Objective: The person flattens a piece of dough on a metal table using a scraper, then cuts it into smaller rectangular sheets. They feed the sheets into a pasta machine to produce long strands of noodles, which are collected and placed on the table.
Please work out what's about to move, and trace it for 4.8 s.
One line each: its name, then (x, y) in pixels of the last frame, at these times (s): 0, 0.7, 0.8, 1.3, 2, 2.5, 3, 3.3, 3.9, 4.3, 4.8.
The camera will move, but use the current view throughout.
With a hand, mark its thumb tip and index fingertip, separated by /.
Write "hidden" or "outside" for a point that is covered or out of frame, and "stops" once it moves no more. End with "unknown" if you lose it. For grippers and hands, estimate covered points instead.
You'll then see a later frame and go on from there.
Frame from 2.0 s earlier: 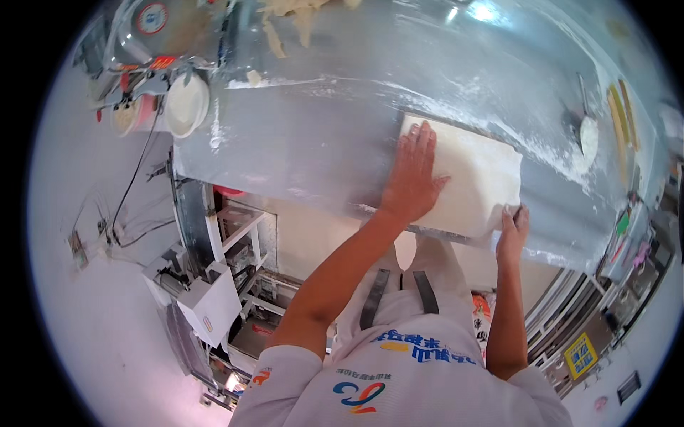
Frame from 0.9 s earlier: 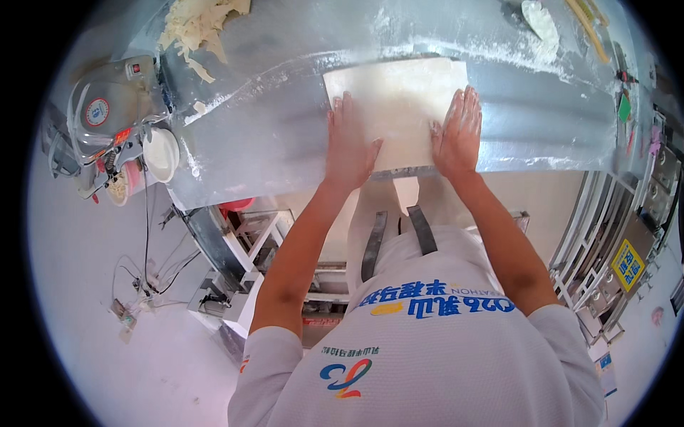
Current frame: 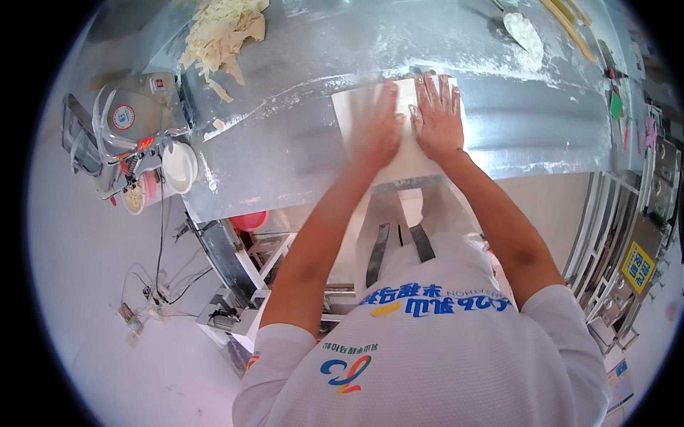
folded dough sheet: (400, 128) (408, 128) (407, 127) (397, 130) (362, 137) (359, 134) (339, 148) (338, 149) (330, 159) (337, 155) (368, 137)
cleaver with wooden handle: hidden hidden hidden hidden hidden (611, 67) (611, 67) (611, 67) (606, 65) (623, 91) (567, 150)
green plastic scraper: (617, 105) (617, 105) (617, 105) (617, 105) (617, 105) (617, 105) (617, 105) (618, 110) (624, 133) stops
left hand: (401, 118)/(391, 88) (391, 131)/(370, 107) (362, 149)/(338, 135) (378, 153)/(367, 135) (268, 151)/(268, 151) (259, 159)/(254, 160) (252, 165)/(243, 164) (256, 165)/(245, 166) (251, 167)/(241, 171) (250, 164)/(240, 166) (283, 122)/(267, 112)
right hand: (417, 110)/(422, 81) (459, 130)/(477, 109) (456, 129)/(474, 112) (408, 144)/(414, 124) (433, 162)/(429, 143) (584, 173)/(591, 165) (610, 152)/(617, 151) (622, 116)/(628, 116) (616, 102)/(619, 98) (636, 119)/(635, 104) (555, 186)/(554, 183)

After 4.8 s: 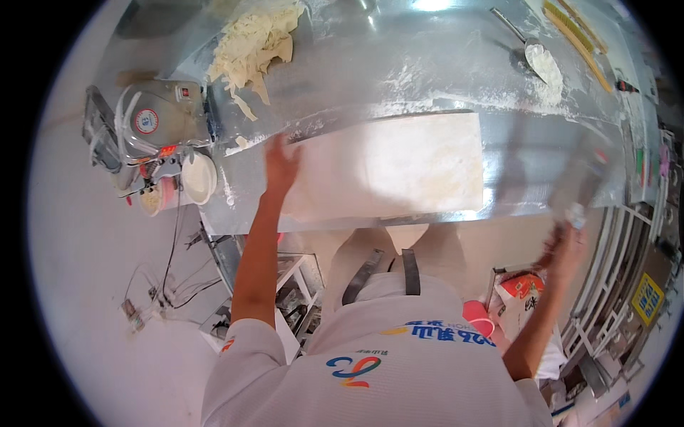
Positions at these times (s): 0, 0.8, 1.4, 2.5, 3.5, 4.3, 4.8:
folded dough sheet: (385, 168) (376, 169) (374, 171) (375, 169) (419, 165) (457, 168) (464, 157)
dough sheet with rounded end: hidden hidden hidden hidden (318, 161) (282, 173) (282, 173)
cleaver with wooden handle: (579, 184) (366, 153) (374, 152) (375, 180) (486, 228) (601, 173) (621, 203)
left hand: (302, 147)/(287, 135) (359, 129)/(355, 123) (359, 130)/(358, 122) (363, 142)/(358, 118) (373, 176)/(364, 168) (528, 172)/(519, 167) (557, 177)/(552, 169)
right hand: (566, 221)/(565, 217) (372, 196)/(376, 190) (377, 194)/(384, 180) (379, 216)/(387, 212) (461, 255)/(474, 253) (590, 203)/(592, 201) (607, 230)/(611, 225)

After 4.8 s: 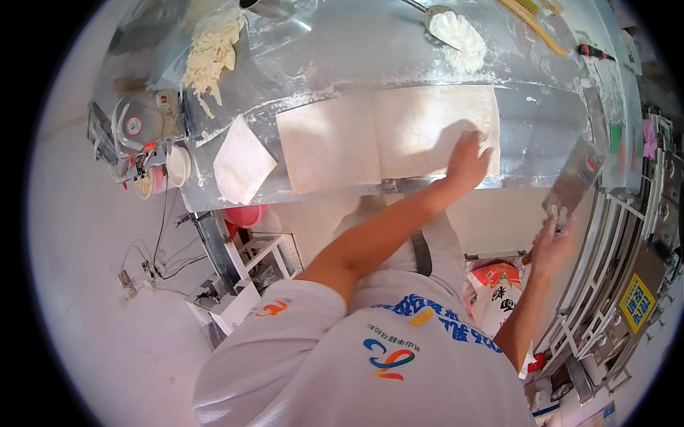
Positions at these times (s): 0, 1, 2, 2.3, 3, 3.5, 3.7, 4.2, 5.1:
folded dough sheet: (385, 135) (374, 136) (327, 141) (330, 138) (322, 144) (288, 150) (292, 150) (290, 150) (267, 155)
cleaver with wooden handle: (573, 181) (383, 117) (391, 156) (395, 154) (442, 148) (366, 154) (339, 161) (286, 139) (291, 143)
left hand: (487, 150)/(480, 141) (343, 147)/(338, 127) (343, 147)/(337, 127) (358, 152)/(353, 138) (358, 148)/(348, 140) (221, 175)/(222, 169) (232, 179)/(233, 173) (240, 172)/(240, 171) (240, 171)/(240, 169)
right hand: (554, 213)/(562, 209) (383, 159)/(391, 151) (389, 196)/(399, 190) (392, 193)/(400, 189) (428, 187)/(439, 189) (354, 192)/(366, 196) (332, 196)/(343, 200) (290, 173)/(295, 165) (294, 175)/(301, 166)

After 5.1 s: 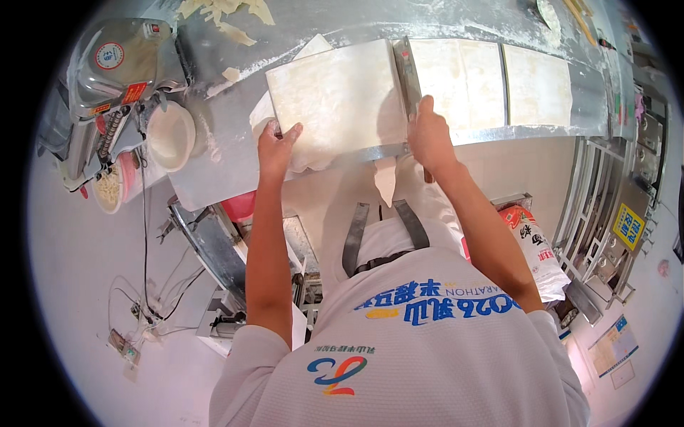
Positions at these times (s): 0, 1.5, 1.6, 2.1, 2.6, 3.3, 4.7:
folded dough sheet: (340, 102) (338, 101) (319, 99) (320, 106) (570, 13) outside (399, 15)
cleaver with wooden handle: (408, 81) (468, 109) (475, 105) (507, 102) (529, 103) (563, 96) (468, 78)
left hand: (299, 125)/(293, 125) (339, 96)/(328, 100) (266, 115)/(274, 112) (261, 109)/(253, 102) unknown
right hand: (414, 122)/(424, 110) (465, 148)/(472, 146) (472, 139)/(477, 138) (501, 128)/(501, 132) (522, 128)/(522, 132) (558, 118)/(558, 122) (480, 106)/(483, 110)

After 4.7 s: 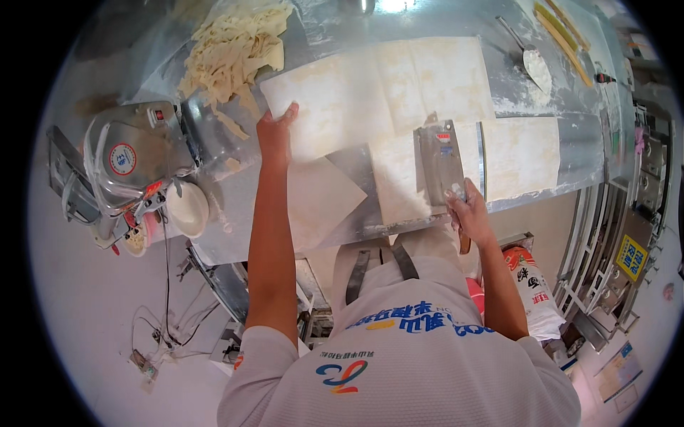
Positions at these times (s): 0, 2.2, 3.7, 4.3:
folded dough sheet: (379, 94) (373, 79) (426, 65) (426, 65)
cleaver with wooden handle: (441, 164) (399, 74) (575, 137) (575, 141)
left hand: (297, 106)/(292, 103) (302, 92)/(298, 94) (409, 88)/(378, 89) (377, 103)/(356, 104)
right hand: (450, 194)/(454, 196) (406, 105)/(414, 100) (568, 155)/(577, 158) (513, 163)/(512, 153)

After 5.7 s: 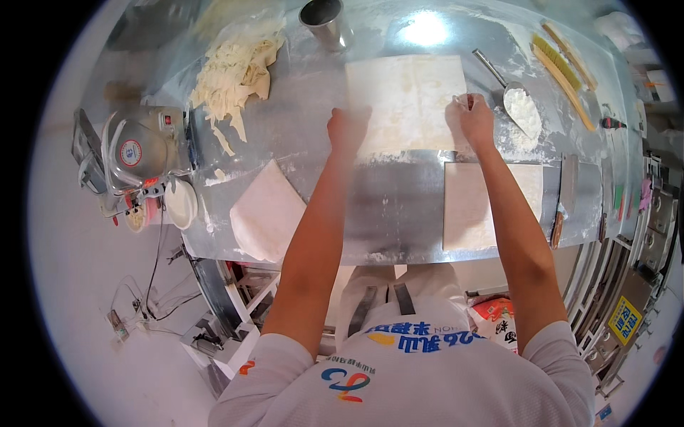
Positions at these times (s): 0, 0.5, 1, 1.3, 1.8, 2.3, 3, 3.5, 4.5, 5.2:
folded dough sheet: (408, 105) (383, 140) (371, 188) (370, 189) (370, 189) (370, 189) hidden hidden hidden hidden
dough sheet with rounded end: (265, 211) (265, 211) (265, 211) (274, 212) (259, 221) (360, 202) (372, 189) (373, 185) hidden hidden
rectangular dough sheet: (492, 206) (492, 206) (492, 206) (492, 206) (492, 206) (492, 206) (492, 206) (489, 199) (381, 197) (377, 188)
rectangular dough sheet: (408, 105) (383, 141) (370, 189) (370, 189) (370, 189) hidden hidden hidden hidden hidden
left hand: (365, 111)/(346, 117) (344, 138)/(333, 135) (347, 144)/(337, 129) (253, 219)/(237, 221) (248, 231)/(242, 225) (374, 250)/(366, 238) (376, 237)/(374, 250) (458, 240)/(438, 217) (352, 137)/(345, 131) (347, 138)/(338, 127)
right hand: (454, 98)/(467, 100) (427, 137)/(441, 135) (382, 232)/(387, 230) (332, 241)/(338, 233) (302, 213)/(304, 205) (374, 143)/(369, 136) (381, 129)/(377, 114) (531, 203)/(542, 197) (395, 252)/(399, 245) (396, 237)/(399, 244)

